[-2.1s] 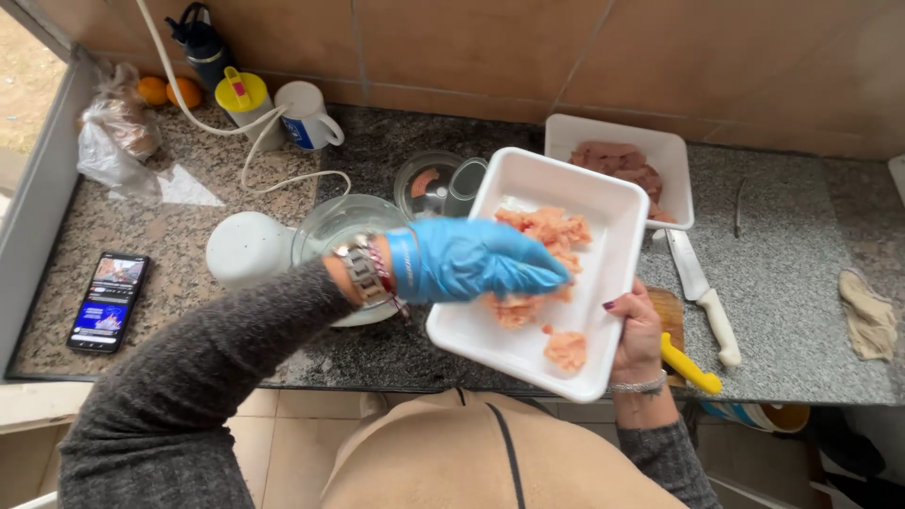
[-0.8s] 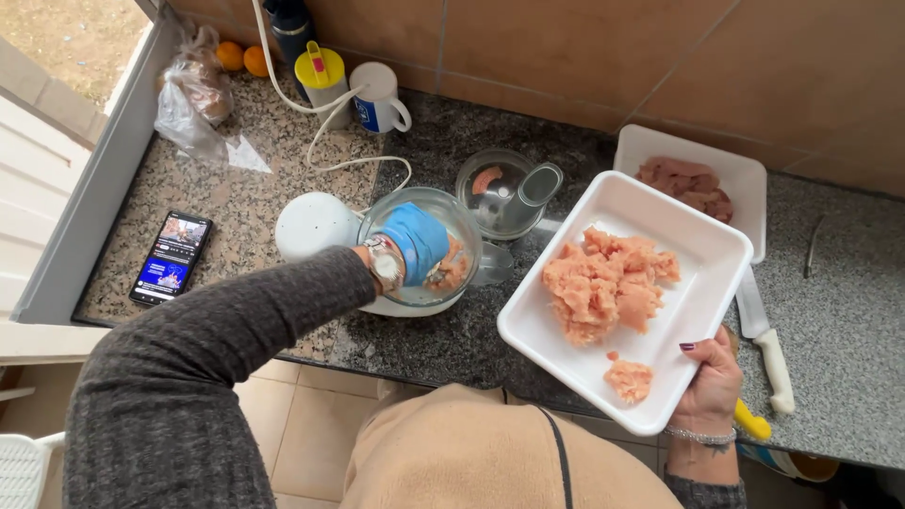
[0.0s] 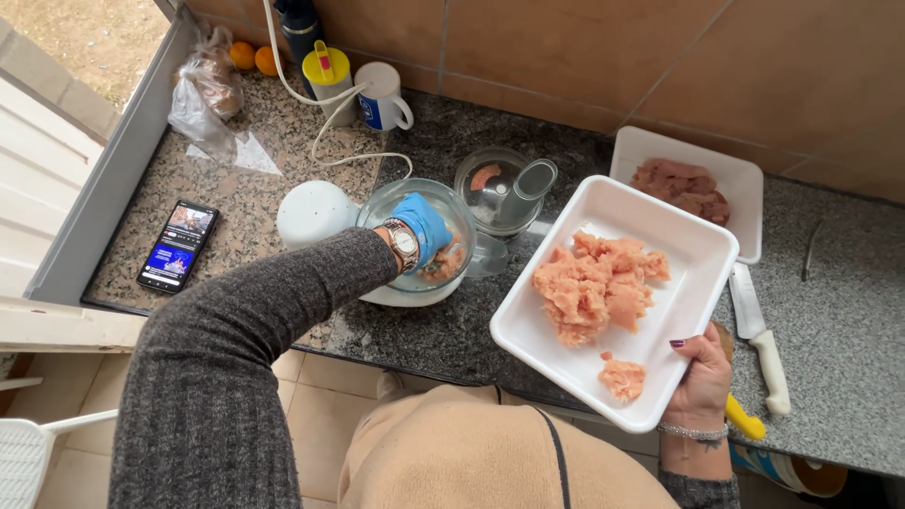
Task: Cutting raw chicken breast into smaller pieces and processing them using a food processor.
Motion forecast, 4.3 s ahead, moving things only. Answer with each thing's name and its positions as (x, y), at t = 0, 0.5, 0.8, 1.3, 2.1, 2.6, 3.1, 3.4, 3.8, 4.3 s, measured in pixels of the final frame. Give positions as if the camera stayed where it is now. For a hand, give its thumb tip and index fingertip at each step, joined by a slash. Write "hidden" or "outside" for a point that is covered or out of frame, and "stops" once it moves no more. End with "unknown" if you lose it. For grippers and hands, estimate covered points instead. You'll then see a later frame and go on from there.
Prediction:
white tray of minced chicken: (615, 301) (625, 302) (617, 300) (612, 303) (612, 306) (612, 308) (606, 311) (599, 318) stops
handful of minced chicken: (447, 260) (444, 258) (444, 265) (451, 269) (447, 272) (434, 278) (441, 273) (445, 270) stops
left hand: (419, 248)/(424, 244) (435, 265)/(433, 258) (411, 259)/(420, 264) (434, 251)/(430, 245) (447, 256)/(444, 253) (441, 260)/(442, 254) (428, 227)/(447, 222) (426, 264)/(441, 255) (445, 259)/(448, 244) (443, 259)/(450, 236)
right hand: (679, 346)/(680, 306) (686, 346)/(685, 306) (683, 344)/(682, 307) (678, 345)/(679, 312) (676, 345)/(677, 310) (677, 347)/(679, 314) (674, 350)/(674, 315) (665, 355)/(669, 322) (666, 357)/(669, 323) (661, 358)/(663, 329)

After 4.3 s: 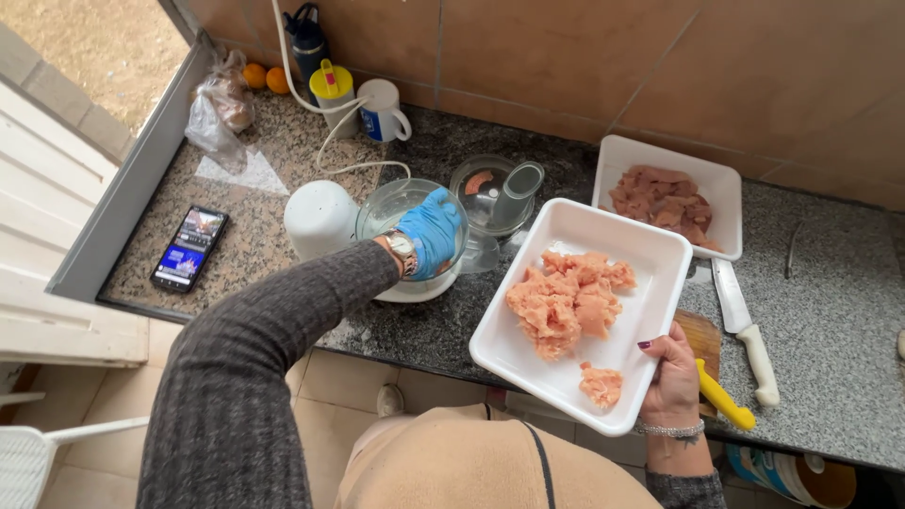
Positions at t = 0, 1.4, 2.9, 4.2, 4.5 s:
white tray of minced chicken: (581, 314) (574, 293) (595, 295) (874, 323) (874, 308)
handful of minced chicken: (441, 264) hidden (583, 222) hidden hidden
left hand: (437, 256)/(444, 235) (557, 231)/(571, 204) (435, 249)/(437, 235) (662, 293)/(664, 282) (667, 227)/(667, 223)
right hand: (646, 346)/(647, 318) (644, 329)/(641, 284) (661, 362)/(654, 314) (855, 375)/(868, 360) (797, 366)/(797, 359)

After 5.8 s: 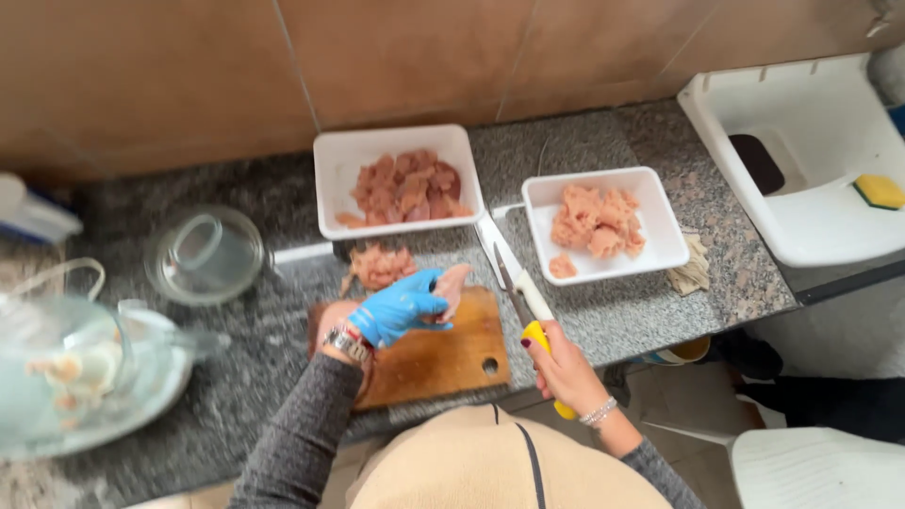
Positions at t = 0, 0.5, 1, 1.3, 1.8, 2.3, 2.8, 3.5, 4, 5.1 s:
yellow-handled knife: (532, 328) (492, 354) (494, 347) (489, 365) (517, 343) (523, 337) (540, 324) (528, 347) (555, 339) (466, 354)
small raw chicken strip: (451, 287) (425, 335) (419, 343) (421, 339) (424, 342) (424, 344) (433, 338) (428, 357) (449, 356) (435, 328)
left hand: (446, 300)/(442, 298) (417, 345)/(402, 343) (389, 361)/(387, 354) (404, 361)/(407, 349) (424, 371)/(405, 348) (428, 365)/(420, 357) (435, 349)/(440, 318) (426, 384)/(413, 381) (459, 352)/(432, 355) (423, 354)/(418, 348)
right hand: (526, 342)/(533, 341) (511, 383)/(495, 346) (514, 375)/(497, 343) (514, 384)/(495, 351) (537, 339)/(498, 340) (533, 334)/(504, 335) (546, 330)/(536, 328) (543, 360)/(521, 326) (569, 352)/(563, 322) (487, 380)/(471, 353)

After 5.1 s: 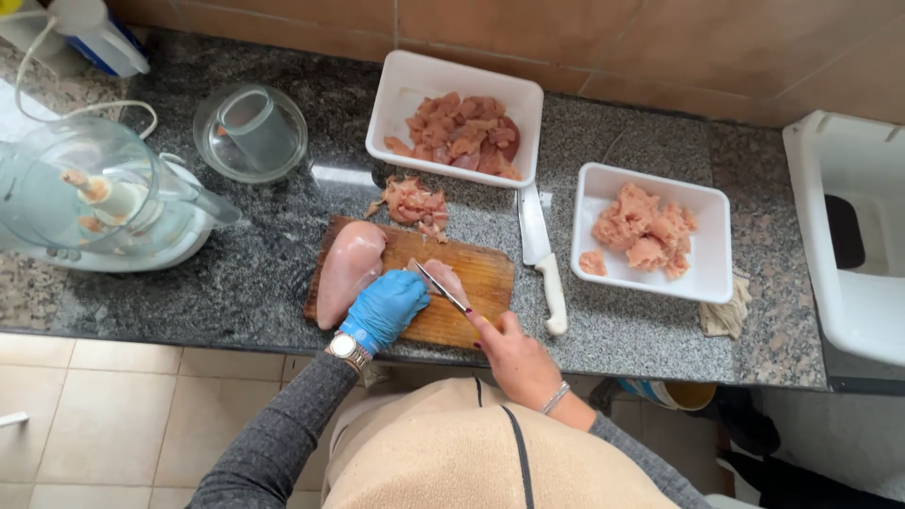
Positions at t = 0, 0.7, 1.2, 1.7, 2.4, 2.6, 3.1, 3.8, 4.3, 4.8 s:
yellow-handled knife: (467, 311) (490, 357) (465, 330) (468, 332) (490, 363) (520, 356) (524, 339) (437, 288) (528, 313) (511, 313)
left hand: (425, 302)/(422, 294) (407, 278)/(411, 275) (416, 289)/(413, 284) (412, 293)/(412, 291) (402, 234)/(402, 231) (422, 201)/(432, 176) (416, 223)/(428, 204) (404, 203)/(422, 185) (442, 310)/(443, 303) (442, 326)/(452, 306)
right hand: (479, 344)/(471, 314) (503, 394)/(495, 358) (472, 364)/(469, 330) (479, 366)/(472, 332) (503, 400)/(494, 366) (521, 395)/(519, 356) (505, 362)/(526, 344) (406, 306)/(418, 289) (522, 328)/(533, 316) (528, 344)/(514, 309)

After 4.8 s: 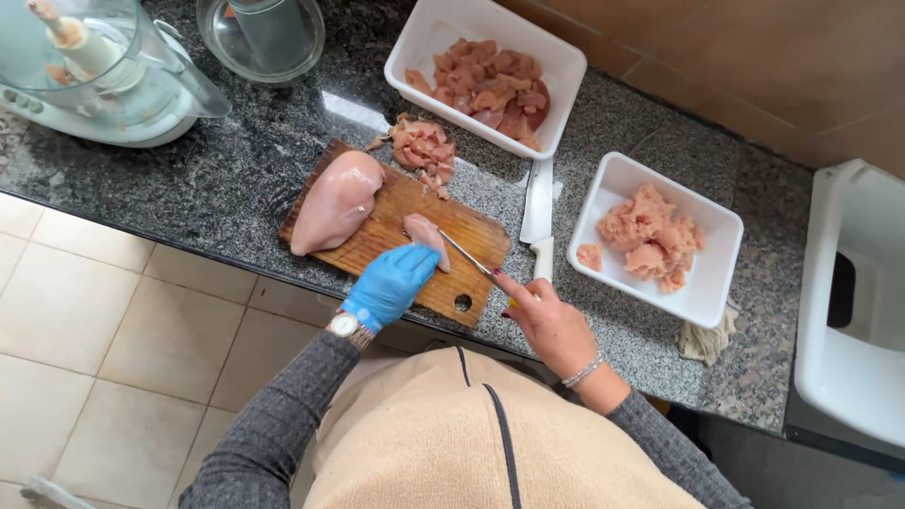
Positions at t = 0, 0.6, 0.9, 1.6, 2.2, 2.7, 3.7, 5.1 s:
yellow-handled knife: (495, 277) (489, 283) (497, 281) (470, 273) (523, 306) (531, 283) (532, 310) (490, 284)
left hand: (420, 275)/(435, 257) (420, 287)/(418, 279) (418, 286)/(422, 277) (423, 289)/(428, 280) (405, 273)/(395, 269) (436, 155)/(446, 146) (430, 254)/(430, 243) (434, 249)/(408, 231)
right hand: (505, 313)/(499, 274) (500, 315)/(492, 281) (504, 314)/(498, 280) (493, 301)/(466, 267) (541, 341)/(527, 307) (525, 307)/(531, 265) (521, 331)/(545, 298) (497, 320)/(494, 287)

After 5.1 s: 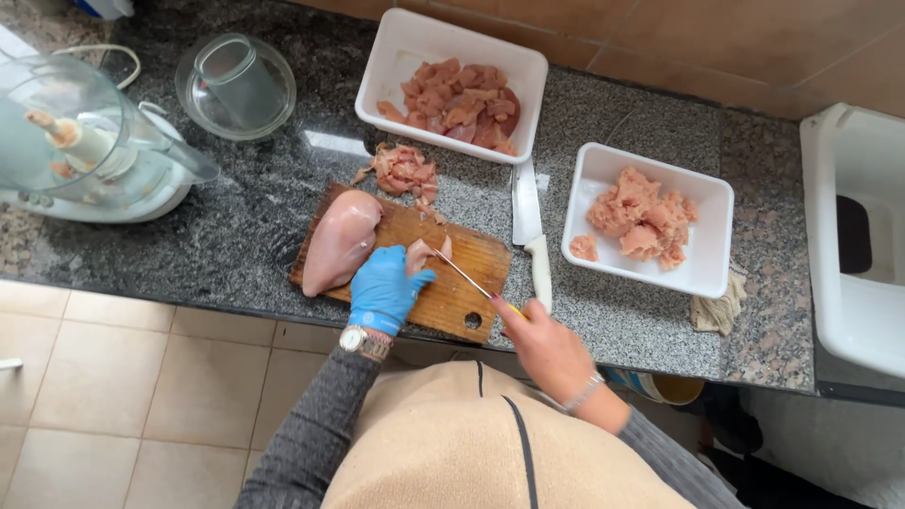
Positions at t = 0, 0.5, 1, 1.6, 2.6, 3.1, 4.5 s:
yellow-handled knife: (493, 298) (482, 309) (529, 309) (460, 282) (481, 283) (492, 314) (533, 284)
small raw chicken strip: (423, 254) (432, 257) (424, 238) hidden (62, 186) stops
left hand: (435, 273)/(408, 260) (407, 249)/(398, 260) (452, 264)/(441, 245) (52, 106)/(81, 143) (365, 159)/(362, 148) (406, 74)/(417, 69) (417, 33)/(441, 88)
right hand: (506, 332)/(498, 301) (501, 341)/(486, 309) (534, 335)/(529, 294) (461, 303)/(455, 260) (476, 311)/(498, 285) (482, 336)/(505, 327) (518, 304)/(535, 299)

